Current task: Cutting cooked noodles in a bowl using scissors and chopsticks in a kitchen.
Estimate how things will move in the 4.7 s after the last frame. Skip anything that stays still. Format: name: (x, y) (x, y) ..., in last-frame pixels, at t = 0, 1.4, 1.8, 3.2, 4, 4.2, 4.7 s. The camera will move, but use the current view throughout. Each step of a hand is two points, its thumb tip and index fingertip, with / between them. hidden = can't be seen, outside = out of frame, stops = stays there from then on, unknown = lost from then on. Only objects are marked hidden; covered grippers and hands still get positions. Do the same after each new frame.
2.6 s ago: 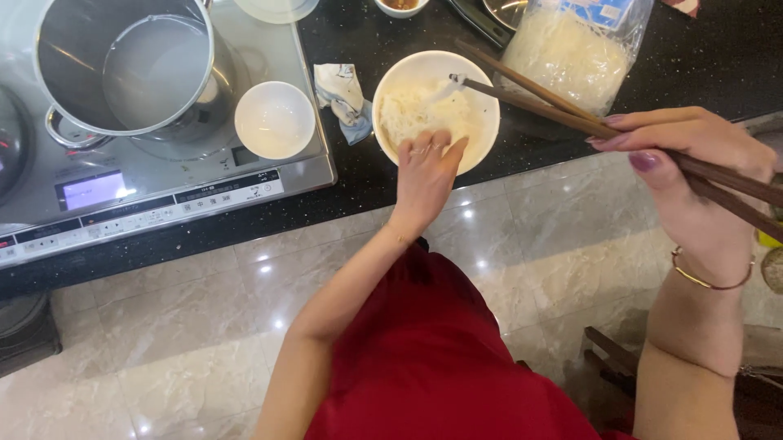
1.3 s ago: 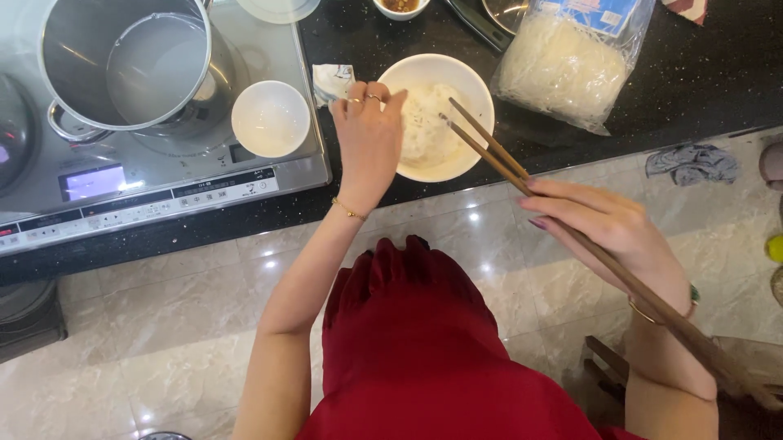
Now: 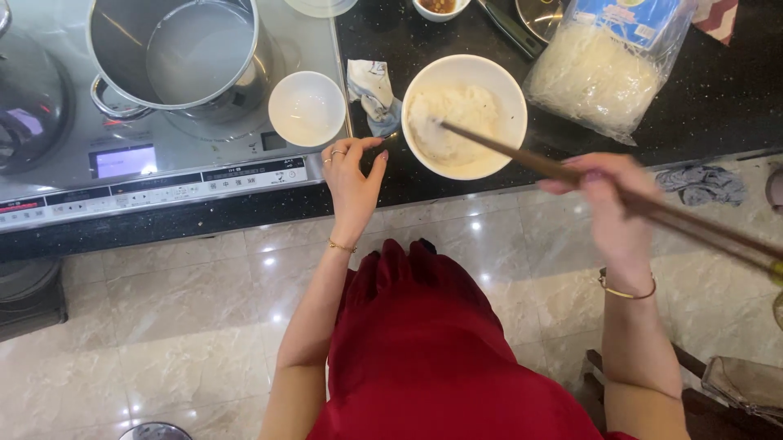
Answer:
long wooden chopsticks: (618, 198) (597, 230) (648, 148) (722, 59) (695, 113) (686, 132) (665, 175)
cooked white noodles: (453, 123) (443, 124) (469, 87) (477, 57) (461, 103) (456, 118) (456, 118)
left hand: (384, 154)/(377, 141) (414, 154)/(390, 120) (415, 152)/(392, 119) (419, 150)/(392, 120) (422, 154)/(395, 121) stops
right hand: (578, 179)/(564, 170) (562, 207)/(551, 199) (711, 179)/(701, 177) outside unknown

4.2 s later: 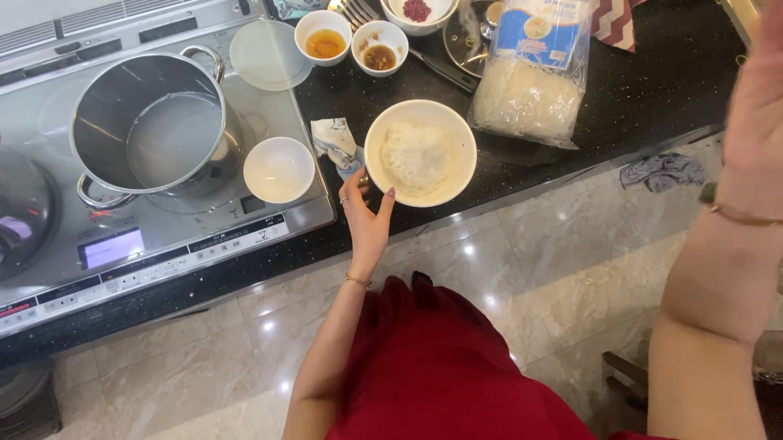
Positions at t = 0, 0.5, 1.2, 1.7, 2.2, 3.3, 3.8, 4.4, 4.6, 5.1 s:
long wooden chopsticks: (604, 133) (595, 171) (593, 165) (606, 118) (594, 107) (595, 116) (574, 230) (578, 235) (575, 240) (630, 258)
cooked white noodles: (417, 154) (417, 154) (419, 139) (434, 104) (427, 105) (425, 112) (406, 159) (409, 156) (406, 157) (415, 168)
left hand: (393, 193)/(362, 169) (391, 197)/(362, 173) (389, 196)/(360, 174) (388, 197)/(358, 175) (387, 198)/(358, 176) (387, 199)/(357, 175) (385, 197)/(359, 174) (385, 194)/(360, 166) (380, 194)/(359, 169) (399, 217)/(385, 184)
right hand: outside (561, 162)/(544, 151) (611, 157)/(605, 151) (668, 134)/(661, 145) (680, 130)/(666, 136) (718, 192)/(674, 185) (515, 208)/(508, 194) (520, 198)/(508, 193) (516, 202)/(505, 197) (587, 231)/(557, 224)

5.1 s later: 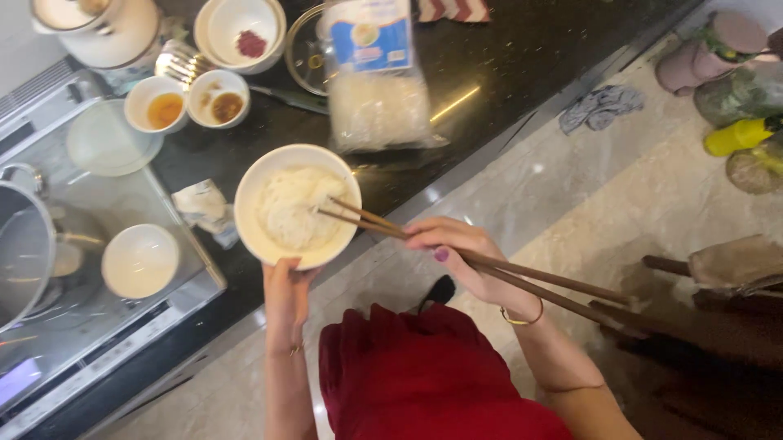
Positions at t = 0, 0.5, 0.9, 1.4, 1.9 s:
long wooden chopsticks: (483, 265) (764, 254) (750, 190) (754, 87) (772, 5)
large white bowl: (298, 207) (479, 188) (533, 103) (529, 66) (519, 62)
cooked white noodles: (298, 208) (475, 188) (528, 105) (525, 68) (516, 67)
left hand: (296, 259)/(279, 228) (456, 234)/(447, 208) (511, 141)/(500, 117) (517, 101)/(499, 82) (524, 93)/(495, 82)
right hand: (435, 250)/(414, 245) (710, 225)/(672, 221) (735, 168)/(694, 170) (725, 70)/(702, 73) (745, 6)/(728, 2)

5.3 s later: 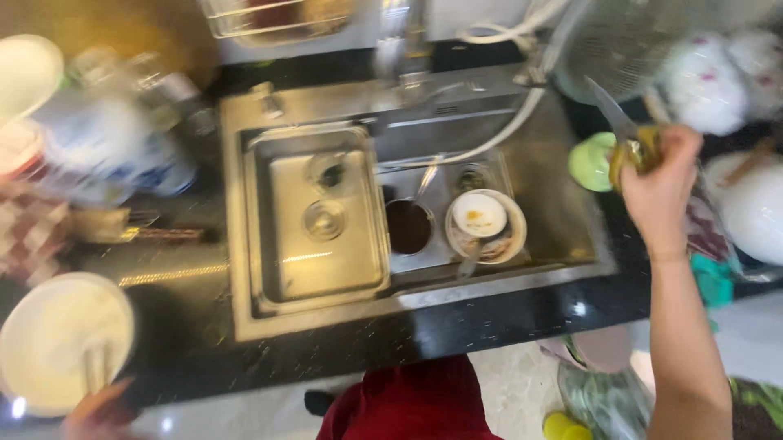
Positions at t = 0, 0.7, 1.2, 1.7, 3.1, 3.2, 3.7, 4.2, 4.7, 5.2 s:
long wooden chopsticks: (95, 373) outside outside outside outside outside outside outside (170, 312) outside
yellow-handled scissors: (629, 137) (144, 317) (11, 302) outside (24, 285) (17, 286) (25, 286) stops
left hand: (147, 418)/(152, 406) (34, 439)/outside outside outside outside outside outside outside outside outside
right hand: (618, 155)/(659, 136) (88, 404)/(64, 342) outside outside outside outside outside outside (156, 357)/(193, 335) outside

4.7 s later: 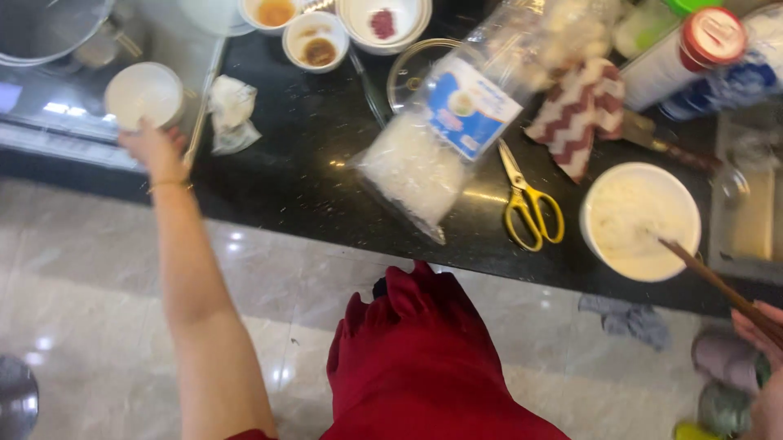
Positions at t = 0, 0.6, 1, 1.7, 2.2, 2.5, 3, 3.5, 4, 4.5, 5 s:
long wooden chopsticks: (728, 291) outside (772, 376) outside outside outside outside outside outside outside outside
cooked white noodles: (634, 221) (634, 221) (634, 221) (671, 188) (712, 191) (699, 192) (670, 214) (664, 224) (665, 219) (659, 224) (657, 224)
small empty white bowl: (143, 98) (184, 165) (508, 275) (506, 250) (495, 210) (525, 227) stops
yellow-handled scissors: (526, 198) (526, 198) (526, 198) (526, 198) (526, 198) (526, 198) (526, 198) (528, 205) (527, 202) (526, 225) (529, 269)
left hand: (140, 116)/(130, 121) (174, 198)/(164, 169) (455, 284)/(456, 258) (462, 258)/(458, 235) (465, 229)/(449, 207) (521, 295)/(523, 284) (590, 289)/(592, 275) (570, 245)/(551, 218) (553, 246)/(543, 233) (533, 267)/(529, 244) (542, 303)/(519, 277)
right hand: outside/(754, 319) outside/(761, 340) (723, 317)/(713, 299) outside outside outside outside outside outside outside outside

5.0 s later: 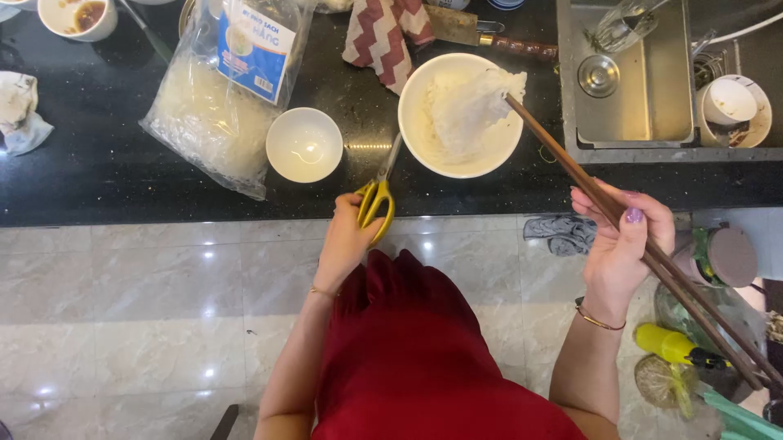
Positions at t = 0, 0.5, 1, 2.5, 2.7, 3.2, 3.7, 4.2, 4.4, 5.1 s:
long wooden chopsticks: (639, 242) (641, 236) (642, 239) (637, 232) (631, 228) (613, 220) (631, 212) (638, 202) (639, 204) (633, 199)
cooked white noodles: (469, 110) (471, 109) (474, 109) (482, 105) (479, 101) (479, 103) (493, 94) (496, 95) stops
yellow-handled scissors: (379, 193) (375, 199) (381, 142) (384, 135) (400, 131) (427, 122) (400, 129) (397, 114) (411, 98) (427, 95)
left hand: (381, 222)/(360, 202) (385, 252)/(353, 187) (373, 213)/(351, 128) (385, 200)/(357, 138) (403, 198)/(375, 135) (429, 158)/(402, 126) (398, 158)/(377, 134) (394, 180)/(362, 120) (398, 160)/(374, 103) (415, 115)/(400, 93)
right hand: (636, 209)/(629, 200) (642, 202)/(633, 192) (633, 203)/(621, 193) (642, 200)/(638, 185) (634, 196)/(628, 180) (618, 196)/(611, 182) (649, 201)/(647, 185) (655, 191)/(655, 177) stops

